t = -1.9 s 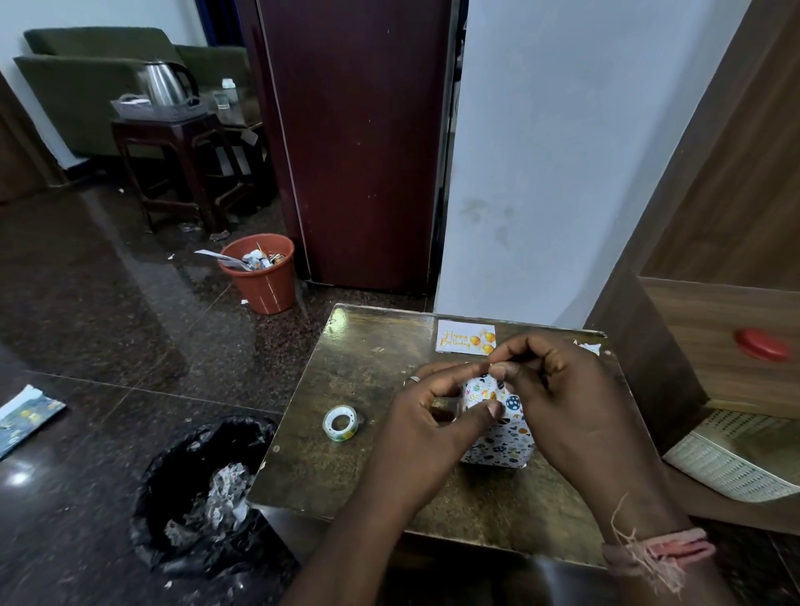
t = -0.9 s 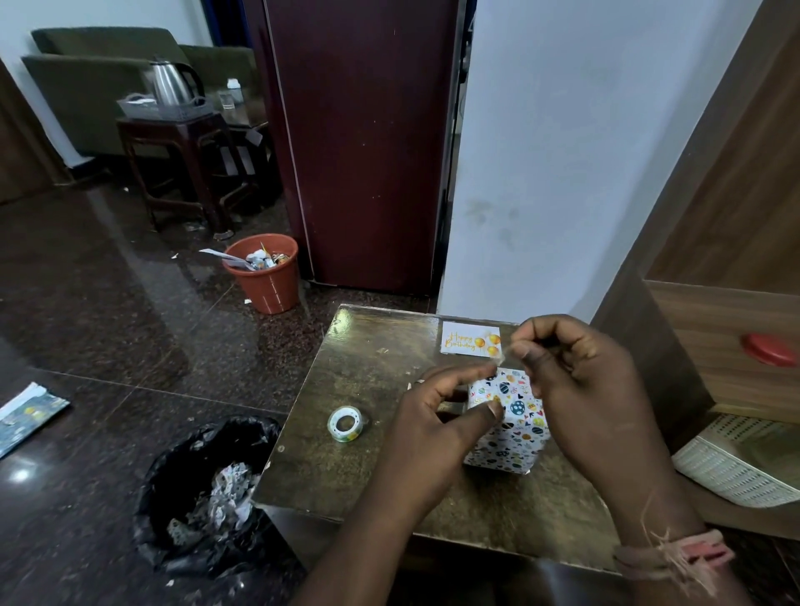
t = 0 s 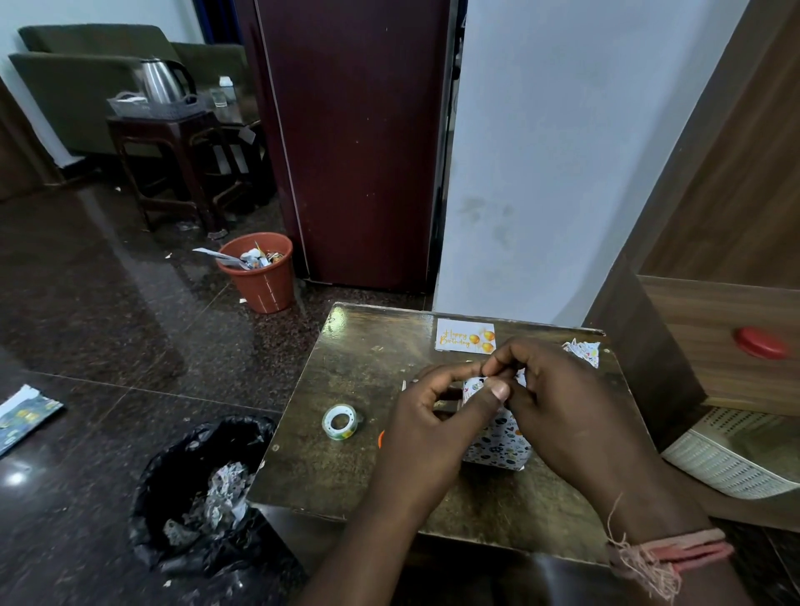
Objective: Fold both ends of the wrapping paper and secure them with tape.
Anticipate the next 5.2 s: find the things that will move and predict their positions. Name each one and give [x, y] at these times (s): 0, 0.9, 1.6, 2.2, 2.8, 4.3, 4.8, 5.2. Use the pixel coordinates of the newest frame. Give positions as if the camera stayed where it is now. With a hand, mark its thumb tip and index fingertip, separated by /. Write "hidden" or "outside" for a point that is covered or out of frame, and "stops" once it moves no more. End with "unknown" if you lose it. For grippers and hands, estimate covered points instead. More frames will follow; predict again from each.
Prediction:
box wrapped in colorful patterned paper: [498, 427] [499, 415] [496, 404] [485, 398] [478, 399] [443, 426] stops
small roll of clear tape: [340, 422] [340, 422] [340, 422] [340, 422] [340, 422] [390, 370] stops
left hand: [501, 381]/[498, 364] [455, 362]/[474, 357] [472, 394]/[453, 353] [469, 400]/[468, 352] [408, 370]/[420, 342] [380, 377]/[391, 324] [376, 379]/[392, 330] [388, 375]/[406, 364]
right hand: [501, 380]/[489, 379] [536, 339]/[529, 349] [497, 402]/[513, 349] [493, 399]/[488, 359] [486, 384]/[487, 379] [420, 370]/[418, 346] [416, 378]/[409, 359] [421, 373]/[415, 370]

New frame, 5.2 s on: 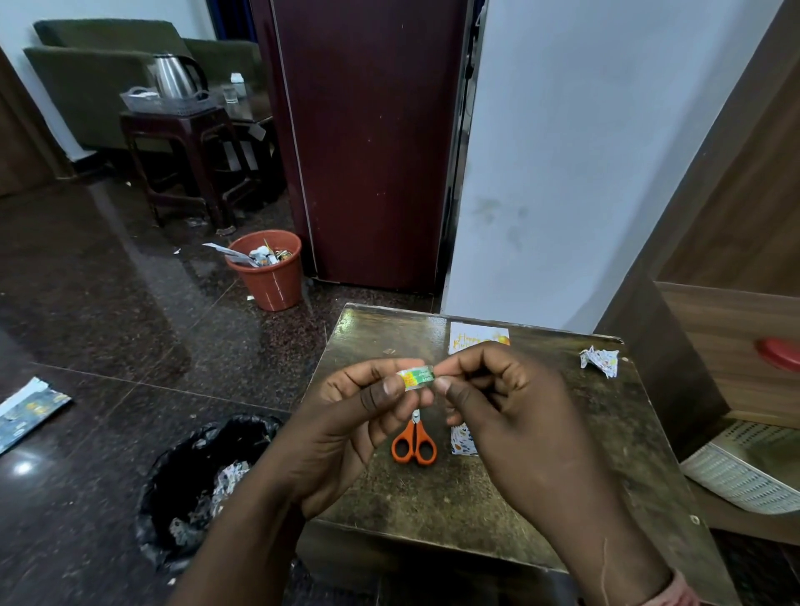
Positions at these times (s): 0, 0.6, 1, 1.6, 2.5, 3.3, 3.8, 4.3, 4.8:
small roll of clear tape: [414, 379] [375, 414] [375, 414] [376, 413] hidden [372, 402] [354, 391] [341, 379] [334, 373]
orange-handled scissors: [414, 439] [414, 439] [414, 439] [414, 439] [414, 439] [414, 439] [409, 428] [395, 454] [383, 394]
left hand: [411, 384]/[425, 371] [405, 385]/[388, 413] [399, 389]/[370, 404] [407, 388]/[366, 405] [413, 393]/[398, 437] [392, 375]/[416, 406] [369, 359]/[322, 412] [346, 343]/[315, 402] [331, 342]/[315, 393]
right hand: [442, 381]/[437, 378] [460, 397]/[424, 391] [459, 401]/[417, 394] [416, 388]/[419, 427] [446, 364]/[447, 375] [426, 369]/[446, 423] [399, 426]/[412, 447] [395, 467]/[416, 494] [371, 417]/[360, 434]

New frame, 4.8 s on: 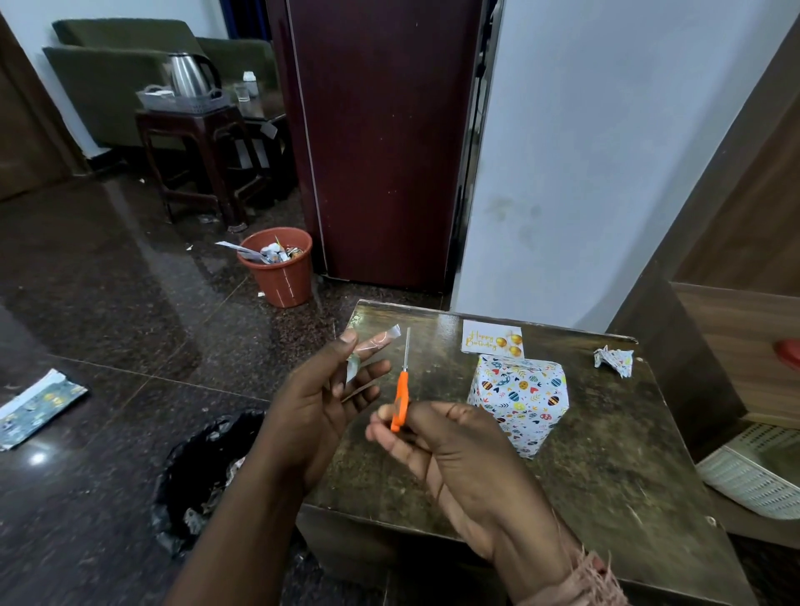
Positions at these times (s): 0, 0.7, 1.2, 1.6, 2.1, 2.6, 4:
small roll of clear tape: [352, 367] [364, 377] [385, 399] [391, 419] [367, 412] [393, 411] [375, 427]
orange-handled scissors: [402, 387] [395, 429] [424, 437] [435, 464] [416, 453] [424, 445] [424, 445]
piece of clear tape: hidden hidden hidden [436, 394] [390, 376] hidden hidden
left hand: [350, 336]/[334, 386] [364, 345]/[343, 394] [392, 358]/[365, 413] [403, 374]/[372, 429] [372, 369]/[352, 420] [397, 408]/[414, 424] [378, 440]/[383, 431]
right hand: [388, 411]/[377, 428] [378, 447]/[375, 471] [409, 429]/[398, 456] [422, 455]/[411, 471] [408, 455]/[418, 488] [422, 445]/[431, 441] [415, 430]/[414, 420]

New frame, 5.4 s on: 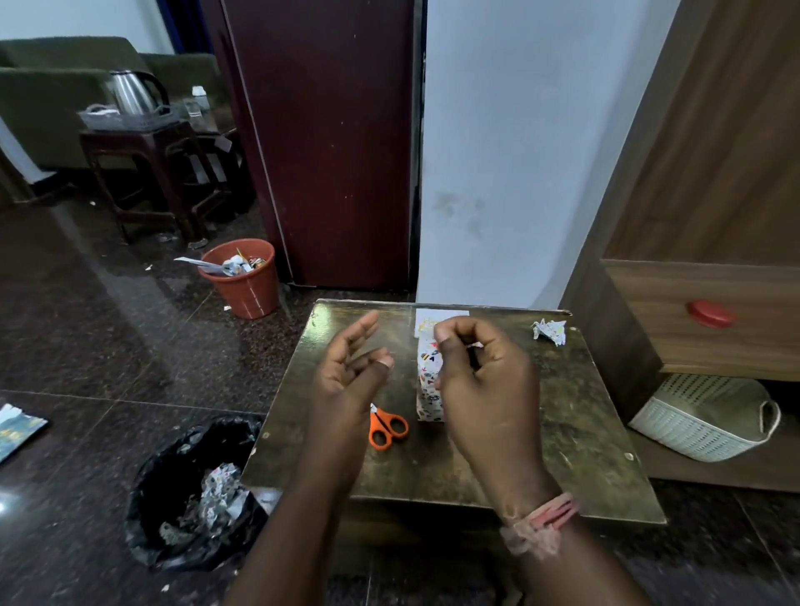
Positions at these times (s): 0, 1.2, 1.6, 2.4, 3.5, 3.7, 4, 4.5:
box wrapped in colorful patterned paper: [432, 375] [464, 373] [462, 378] [449, 387] [448, 370] [453, 362] [457, 367] [457, 371]
piece of clear tape: [434, 332] [463, 337] [465, 334] hidden hidden hidden hidden hidden
left hand: [391, 362]/[379, 316] [458, 340]/[457, 333] [449, 337]/[460, 331] [449, 341]/[462, 330] [424, 348]/[429, 323] [427, 347]/[432, 318] [430, 346]/[427, 317] [341, 441]/[332, 384]
right hand: [445, 332]/[436, 337] [473, 330]/[468, 340] [471, 334]/[472, 350] [458, 340]/[461, 335] [499, 352]/[491, 361] [509, 350]/[487, 367] [507, 350]/[494, 381] [475, 357]/[470, 348]

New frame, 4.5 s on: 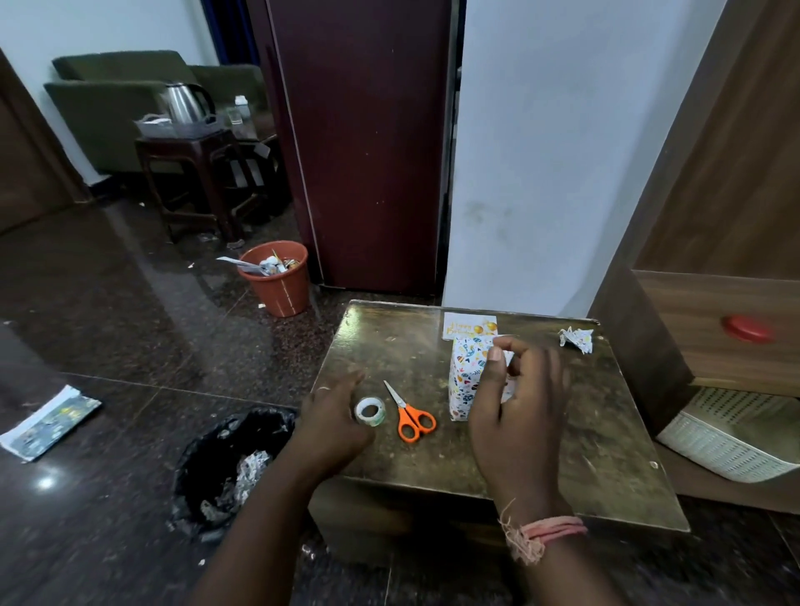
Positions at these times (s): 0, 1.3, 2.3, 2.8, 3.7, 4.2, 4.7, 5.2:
small roll of clear tape: [370, 411] [381, 415] [386, 403] [373, 405] [348, 410] [348, 416] [338, 399] [342, 399]
orange-handled scissors: [409, 416] [409, 416] [409, 416] [409, 416] [396, 408] [401, 415] [399, 381] [384, 388]
left hand: [370, 432]/[362, 380] [382, 438]/[377, 387] [406, 413]/[402, 398] [401, 408]/[413, 404] [376, 392]/[397, 371] [378, 397]/[400, 373] [361, 377]/[383, 359] [363, 376]/[384, 361]
right hand: [501, 358]/[497, 350] [425, 395]/[420, 399] [424, 382]/[421, 389] [426, 377]/[423, 382] [407, 410]/[399, 414] [415, 425]/[419, 433] [397, 399]/[395, 419] [384, 405]/[370, 414]

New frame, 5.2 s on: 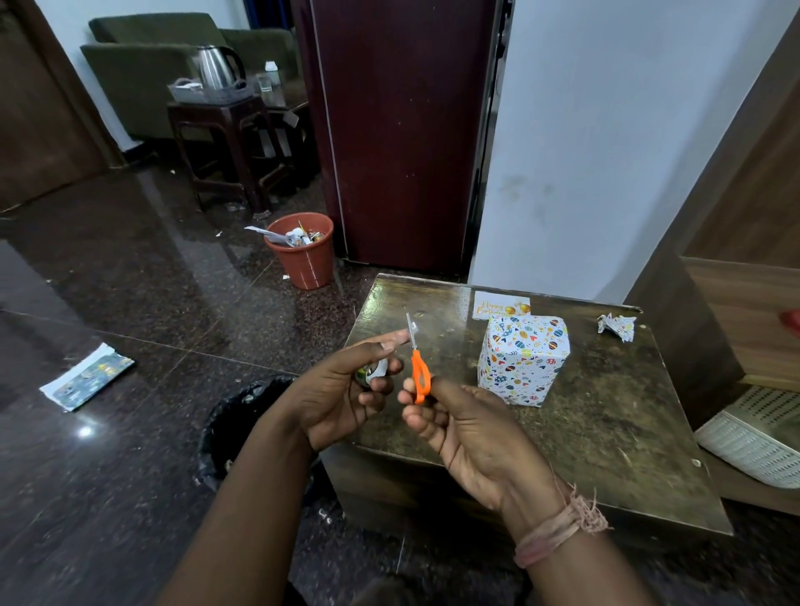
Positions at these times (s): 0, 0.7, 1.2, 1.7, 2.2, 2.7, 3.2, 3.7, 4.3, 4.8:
small roll of clear tape: [372, 371] [371, 368] [377, 372] [372, 361] [385, 362] [395, 362] [402, 375] [406, 360] [390, 386] [394, 397]
orange-handled scissors: [418, 364] [413, 395] [416, 383] [436, 376] [436, 391] [434, 399] stops
piece of clear tape: hidden hidden [420, 341] [395, 315] [410, 318] [415, 324] [431, 347] [427, 326] [429, 336] [431, 344]
left hand: [395, 350]/[416, 336] [392, 343]/[419, 338] [398, 348]/[428, 348] [384, 333]/[403, 318] [409, 360]/[419, 323] [411, 373]/[423, 329] [420, 391]/[435, 354] [427, 374]/[430, 333] [410, 391]/[402, 349] [408, 375]/[432, 355]
right hand: [415, 381]/[401, 389] [405, 419]/[396, 430] [411, 406]/[407, 416] [431, 394]/[435, 417] [425, 397]/[443, 401] [430, 374]/[449, 386] [419, 365]/[418, 375] [427, 365]/[418, 369] [428, 367]/[424, 368] [434, 355]/[434, 349]

